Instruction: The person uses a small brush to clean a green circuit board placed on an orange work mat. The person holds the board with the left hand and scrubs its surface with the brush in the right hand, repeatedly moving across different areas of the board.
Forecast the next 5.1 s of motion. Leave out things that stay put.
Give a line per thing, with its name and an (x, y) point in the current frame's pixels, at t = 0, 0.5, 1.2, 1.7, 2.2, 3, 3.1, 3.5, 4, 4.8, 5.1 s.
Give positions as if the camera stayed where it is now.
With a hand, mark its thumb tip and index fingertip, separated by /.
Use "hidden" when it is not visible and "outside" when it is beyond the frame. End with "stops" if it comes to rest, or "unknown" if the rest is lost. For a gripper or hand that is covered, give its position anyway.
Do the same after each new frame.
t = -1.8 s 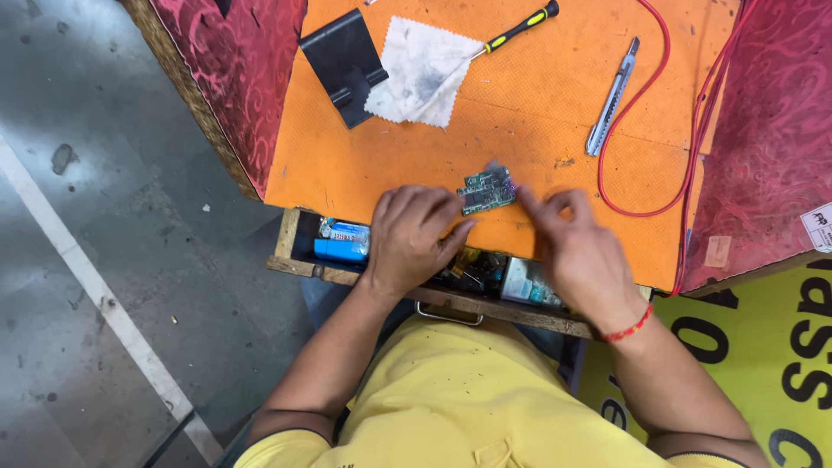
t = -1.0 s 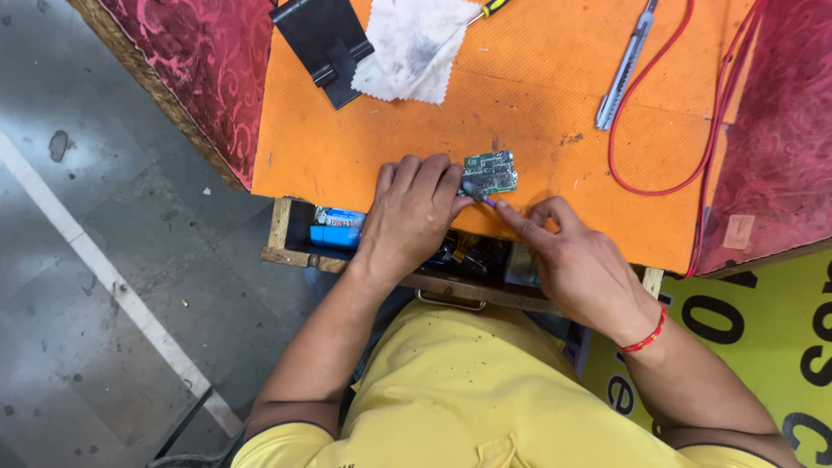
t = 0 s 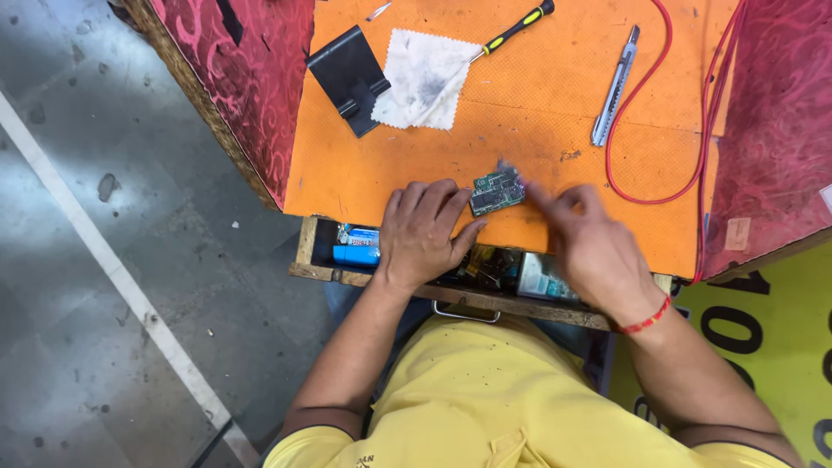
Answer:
small purple-handled brush: (517, 179) (517, 182) (508, 188) (502, 201) (497, 200) (516, 185) (493, 216) (504, 208) (496, 216) (504, 181) (497, 215)
left hand: (482, 221)/(465, 192) (477, 220)/(464, 197) (472, 225)/(458, 201) (478, 220)/(464, 199) (479, 220)/(463, 198) (481, 222)/(467, 195) (482, 223)/(469, 194) (478, 219)/(463, 197) (482, 231)/(469, 201) (480, 235)/(478, 227) (479, 236)/(475, 229)
right hand: (553, 238)/(527, 187) (544, 258)/(528, 193) (544, 250)/(523, 199) (537, 256)/(512, 203) (539, 244)/(508, 200) (545, 254)/(526, 195) (546, 254)/(516, 206) (541, 250)/(513, 208) (549, 268)/(505, 214) (538, 241)/(519, 192) (541, 256)/(504, 214)

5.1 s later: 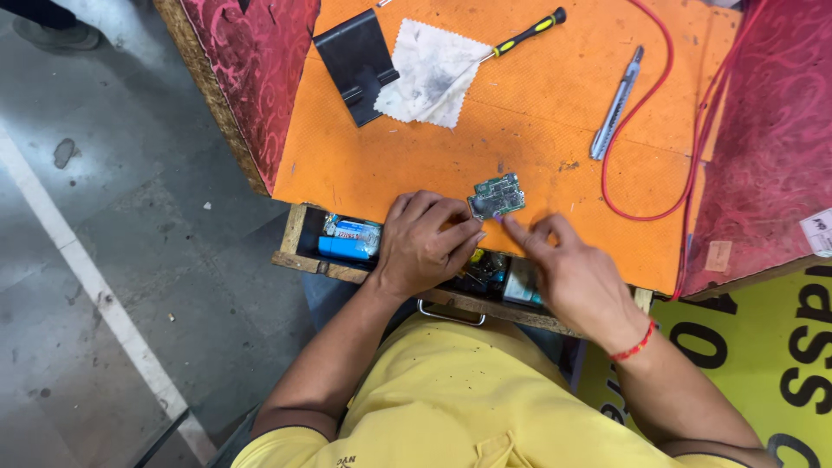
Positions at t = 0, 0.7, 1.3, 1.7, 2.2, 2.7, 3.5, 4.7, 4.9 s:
small purple-handled brush: (497, 214) (493, 212) (515, 183) (496, 206) (509, 183) (523, 190) (498, 221) (508, 211) (501, 213)
left hand: (478, 235)/(475, 228) (476, 236)/(476, 228) (478, 230)/(474, 224) (476, 230)/(475, 224) (478, 233)/(477, 227) (481, 228)/(470, 199) (479, 224)/(470, 191) (487, 222)/(469, 196) (486, 227)/(472, 201)
right hand: (538, 259)/(505, 214) (538, 259)/(500, 213) (540, 247)/(524, 194) (529, 256)/(502, 206) (537, 239)/(519, 191) (543, 253)/(531, 200) (544, 261)/(507, 220) (543, 260)/(515, 215) (543, 256)/(510, 211)

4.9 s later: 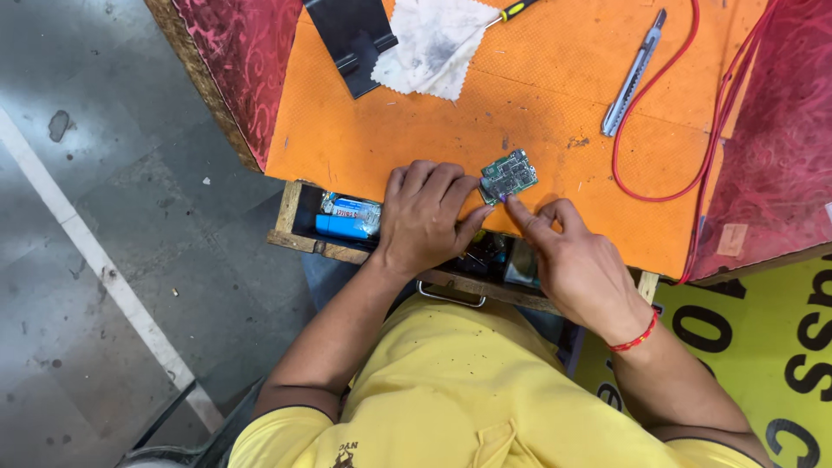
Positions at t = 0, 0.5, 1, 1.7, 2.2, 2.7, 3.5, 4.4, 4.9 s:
small purple-handled brush: (502, 195) (502, 190) (514, 190) (510, 186) (500, 172) (498, 201) (482, 182) (522, 168) (521, 168)
left hand: (487, 210)/(473, 183) (482, 212)/(479, 197) (499, 214)/(475, 192) (479, 202)/(473, 175) (479, 205)/(473, 205) (480, 206)/(472, 205) (479, 203)/(472, 204) (483, 207)/(470, 174) (482, 205)/(472, 174)
right hand: (545, 239)/(512, 193) (541, 240)/(513, 193) (547, 240)/(521, 196) (543, 244)/(517, 191) (536, 227)/(514, 181) (530, 254)/(508, 203) (506, 240)/(495, 194) (555, 223)/(535, 180) (550, 222)/(529, 177)

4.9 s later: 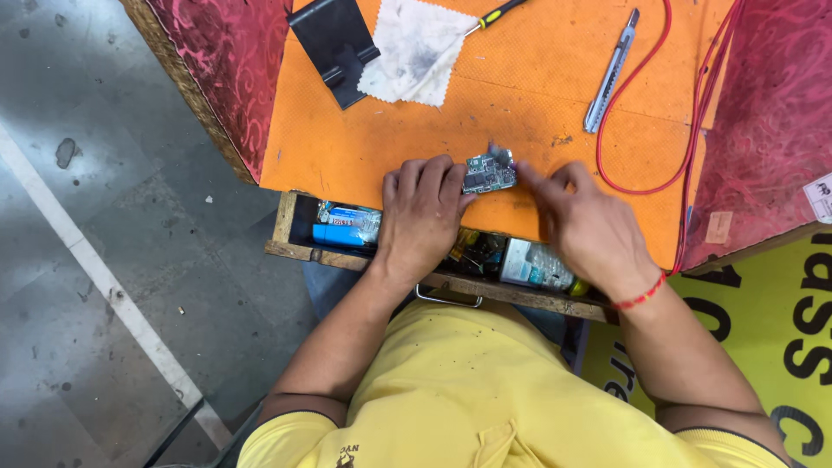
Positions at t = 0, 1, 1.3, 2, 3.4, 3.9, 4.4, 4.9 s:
small purple-handled brush: (511, 162) (501, 193) (512, 174) (508, 173) (493, 184) (499, 189) (489, 194) (490, 195)
left hand: (474, 201)/(463, 170) (474, 200)/(464, 168) (476, 201)/(464, 174) (475, 196)/(463, 171) (476, 209)/(473, 202) stops
right hand: (541, 215)/(519, 171) (546, 225)/(512, 192) (540, 220)/(524, 175) (531, 238)/(516, 178) (525, 230)/(501, 184) (531, 244)/(509, 193) (516, 245)/(497, 197) (511, 237)/(494, 195)

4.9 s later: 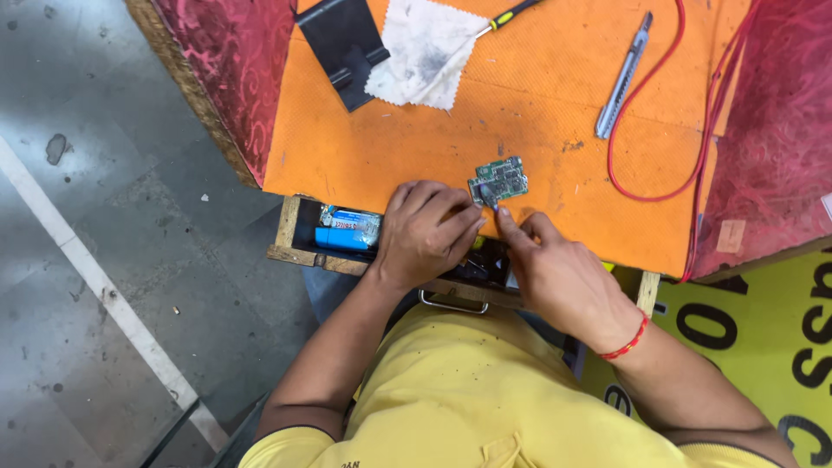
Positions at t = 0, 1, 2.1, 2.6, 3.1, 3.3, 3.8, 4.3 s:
small purple-handled brush: (494, 204) (491, 200) (516, 178) (522, 175) (524, 184) (506, 192) (516, 176) (505, 181)
left hand: (480, 220)/(477, 212) (480, 220)/(476, 212) (475, 217)/(464, 188) (477, 216)/(464, 186) (472, 216)/(464, 194) (474, 221)/(467, 193) (475, 232)/(473, 216) (478, 228)/(476, 211)
right hand: (515, 248)/(498, 204) (534, 245)/(500, 193) (548, 231)/(527, 186) (554, 222)/(534, 183) (553, 238)/(535, 190) (543, 243)/(517, 197) (546, 227)/(528, 184) (534, 225)/(512, 185)

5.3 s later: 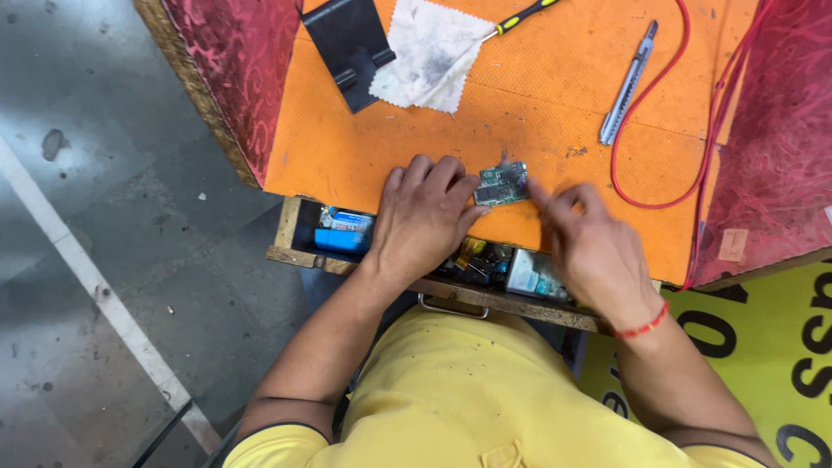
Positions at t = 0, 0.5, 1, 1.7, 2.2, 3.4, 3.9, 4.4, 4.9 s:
small purple-handled brush: (523, 181) (526, 175) (528, 178) (519, 176) (529, 171) (502, 207) (506, 192) (495, 193) (512, 151)
left hand: (485, 217)/(477, 186) (486, 210)/(471, 178) (483, 212)/(466, 182) (481, 221)/(480, 208) (480, 222)/(478, 210) (482, 221)/(483, 212) (491, 213)/(474, 179) (484, 201)/(469, 181) (492, 205)/(471, 171)
right hand: (549, 230)/(532, 189) (552, 224)/(534, 182) (552, 228)/(536, 187) (544, 218)/(524, 181) (550, 227)/(534, 176) (525, 250)/(505, 206) (539, 239)/(515, 193) (531, 227)/(499, 186) (545, 188)/(530, 158)

